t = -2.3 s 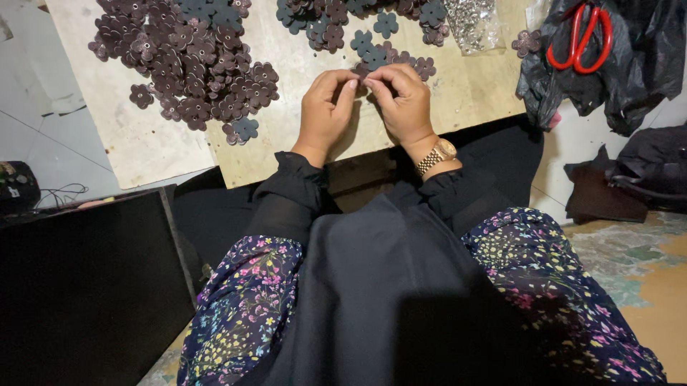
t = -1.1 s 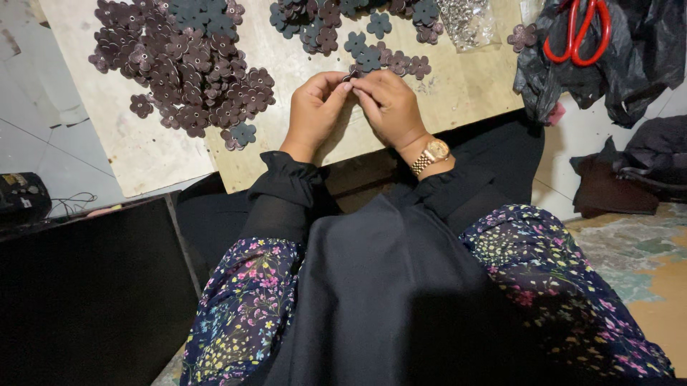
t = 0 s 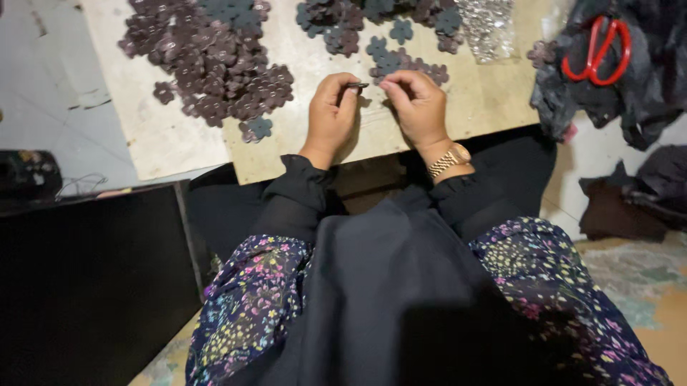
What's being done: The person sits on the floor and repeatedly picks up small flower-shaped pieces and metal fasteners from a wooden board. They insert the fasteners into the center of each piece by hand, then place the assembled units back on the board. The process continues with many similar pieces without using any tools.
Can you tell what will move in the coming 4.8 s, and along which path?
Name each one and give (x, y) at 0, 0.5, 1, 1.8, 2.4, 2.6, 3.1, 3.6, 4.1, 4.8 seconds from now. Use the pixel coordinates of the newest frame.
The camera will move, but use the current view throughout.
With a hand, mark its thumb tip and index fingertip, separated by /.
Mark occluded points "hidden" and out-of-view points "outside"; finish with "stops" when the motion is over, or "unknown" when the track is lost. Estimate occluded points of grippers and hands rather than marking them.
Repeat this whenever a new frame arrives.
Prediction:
brown flower-shaped piece: (356, 85) (271, 103) hidden hidden hidden hidden hidden hidden hidden hidden
brown and teal flower-shaped piece: (388, 61) (388, 61) (393, 59) (371, 70) (366, 74) (366, 73) (367, 76) stops
left hand: (352, 90)/(355, 83) (282, 109)/(272, 95) (399, 72)/(385, 50) (366, 94)/(372, 77) (364, 93)/(359, 71) (360, 87)/(364, 79) (362, 86)/(365, 75) (365, 88)/(369, 78) (359, 85)/(365, 77) (364, 91)/(367, 82)
right hand: (385, 84)/(389, 80) (400, 78)/(404, 73) (423, 62)/(420, 51) (416, 72)/(413, 61) (391, 83)/(386, 74) (387, 85)/(384, 77) (392, 84)/(386, 69) (391, 84)/(384, 75) (388, 81)/(387, 76) (378, 90)/(379, 85)

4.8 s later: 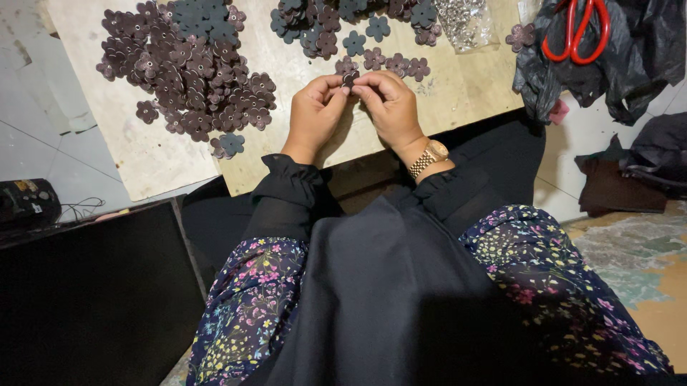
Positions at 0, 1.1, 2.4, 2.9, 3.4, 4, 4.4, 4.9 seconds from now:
brown and teal flower-shaped piece: (349, 79) (350, 85) (350, 92) (338, 89) (261, 99) hidden hidden hidden
left hand: (346, 90)/(348, 81) (345, 92)/(349, 88) (344, 99)/(347, 91) (335, 91)/(337, 85) (270, 104)/(255, 87) (363, 79)/(351, 58) (353, 78)/(350, 71) (338, 79)/(338, 72)
right hand: (359, 88)/(360, 82) (358, 92)/(356, 86) (399, 74)/(394, 64) (390, 105)/(394, 102) (406, 87)/(408, 86) (407, 89)/(408, 84) (364, 75)/(365, 71) (357, 80)/(357, 77)

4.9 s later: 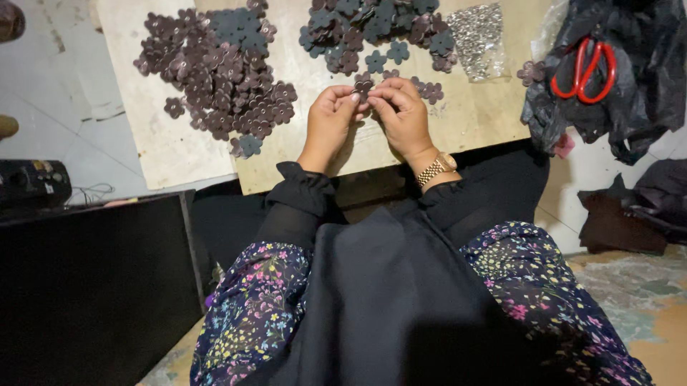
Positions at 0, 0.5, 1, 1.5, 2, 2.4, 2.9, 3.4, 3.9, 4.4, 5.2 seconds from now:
brown flower-shaped piece: (363, 87) (365, 99) (369, 99) (366, 102) (278, 98) hidden hidden hidden hidden hidden hidden
left hand: (354, 98)/(355, 92) (362, 103)/(366, 98) (363, 107)/(369, 102) (364, 112)/(366, 106) (284, 104)/(279, 96) (322, 103)/(317, 85) (373, 96)/(366, 79) (359, 97)/(354, 85) (361, 97)/(363, 95) (364, 98)/(366, 94) (365, 101)/(369, 98)
right hand: (373, 101)/(372, 98) (372, 105)/(373, 100) (373, 108)/(377, 96) (379, 108)/(374, 100) (499, 79)/(502, 75) (492, 65)/(498, 64) (475, 65)/(480, 58) (491, 70)/(490, 59) (408, 95)/(408, 92) (382, 95)/(382, 90) (377, 103)/(376, 97)

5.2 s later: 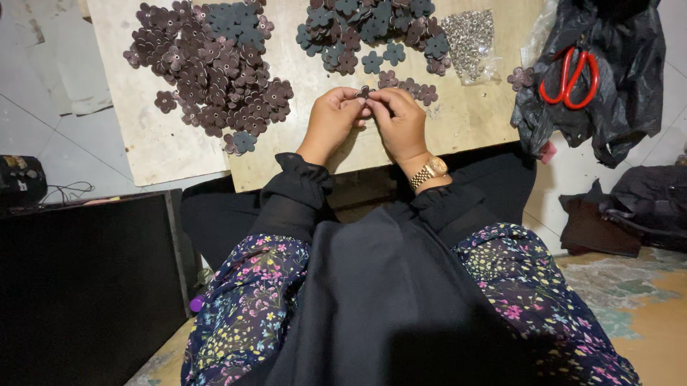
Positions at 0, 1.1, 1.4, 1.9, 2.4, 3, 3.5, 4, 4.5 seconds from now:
brown flower-shaped piece: (365, 92) (367, 94) (369, 96) (365, 102) (302, 101) hidden hidden hidden hidden
dark teal flower-shaped piece: (371, 62) (371, 62) (371, 62) (371, 62) (371, 62) (371, 62) (375, 61) (373, 81) (368, 91)
left hand: (362, 99)/(365, 97) (360, 102)/(366, 97) (361, 104)/(369, 100) (362, 107)/(368, 100) (302, 105)/(300, 101) (333, 111)/(331, 96) (372, 73)/(372, 54) (374, 86)/(378, 66) (368, 102)/(370, 92)
right hand: (375, 101)/(374, 95) (372, 103)/(372, 99) (373, 104)/(378, 88) (379, 105)/(373, 97) (375, 98)/(371, 89) (369, 107)/(362, 99) (389, 102)/(384, 91) (390, 99)/(392, 90) (384, 104)/(387, 99)

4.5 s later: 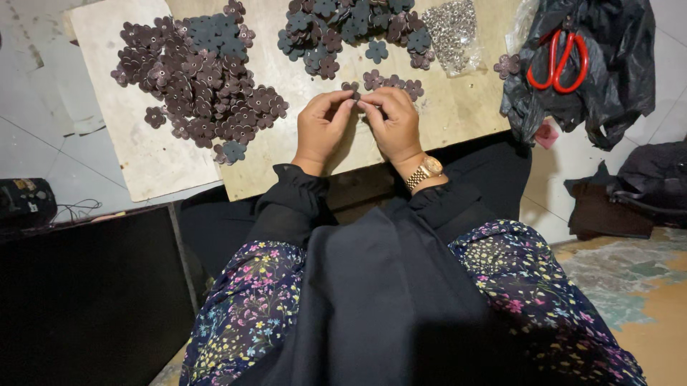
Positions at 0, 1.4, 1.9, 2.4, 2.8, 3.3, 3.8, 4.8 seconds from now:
dark teal flower-shaped piece: (351, 91) (355, 97) (355, 101) (355, 101) (355, 105) (338, 99) (266, 106) hidden
left hand: (348, 103)/(349, 93) (349, 102)/(355, 101) (349, 104)/(354, 104) (349, 105)/(354, 104) (352, 112)/(354, 107) (336, 102)/(338, 96) (277, 110)/(261, 94) (366, 85)/(358, 73)
right hand: (364, 104)/(367, 99) (357, 108)/(359, 101) (356, 111)/(364, 104) (362, 105)/(366, 97) (361, 108)/(365, 99) (465, 89)/(462, 79) (478, 87)/(481, 81) (382, 86)/(385, 83)

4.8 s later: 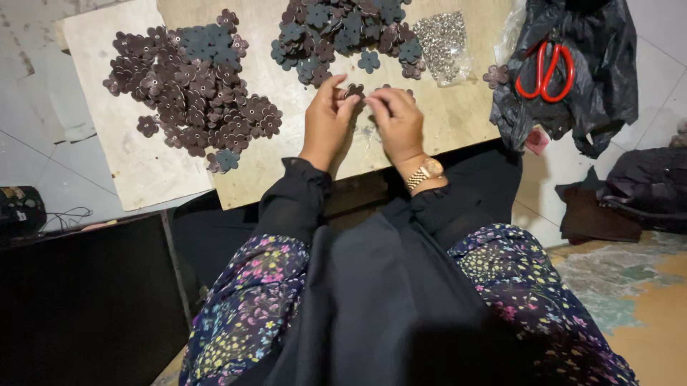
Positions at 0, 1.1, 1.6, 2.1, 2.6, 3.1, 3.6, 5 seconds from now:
brown flower-shaped piece: (354, 93) (340, 100) (341, 99) (341, 100) (345, 100) (346, 99) (348, 101) (347, 107)
left hand: (356, 98)/(348, 86) (336, 103)/(343, 104) (340, 104)/(345, 103) (339, 103)/(345, 104) (340, 104)/(347, 102) (339, 102)/(345, 101) (342, 104)/(345, 101) (345, 111)/(346, 107)
right hand: (371, 99)/(375, 95) (346, 108)/(348, 104) (348, 107)/(349, 103) (347, 107)/(347, 103) (348, 107)/(353, 98) (352, 107)/(358, 101) (353, 108)/(357, 107) (451, 66)/(448, 51)

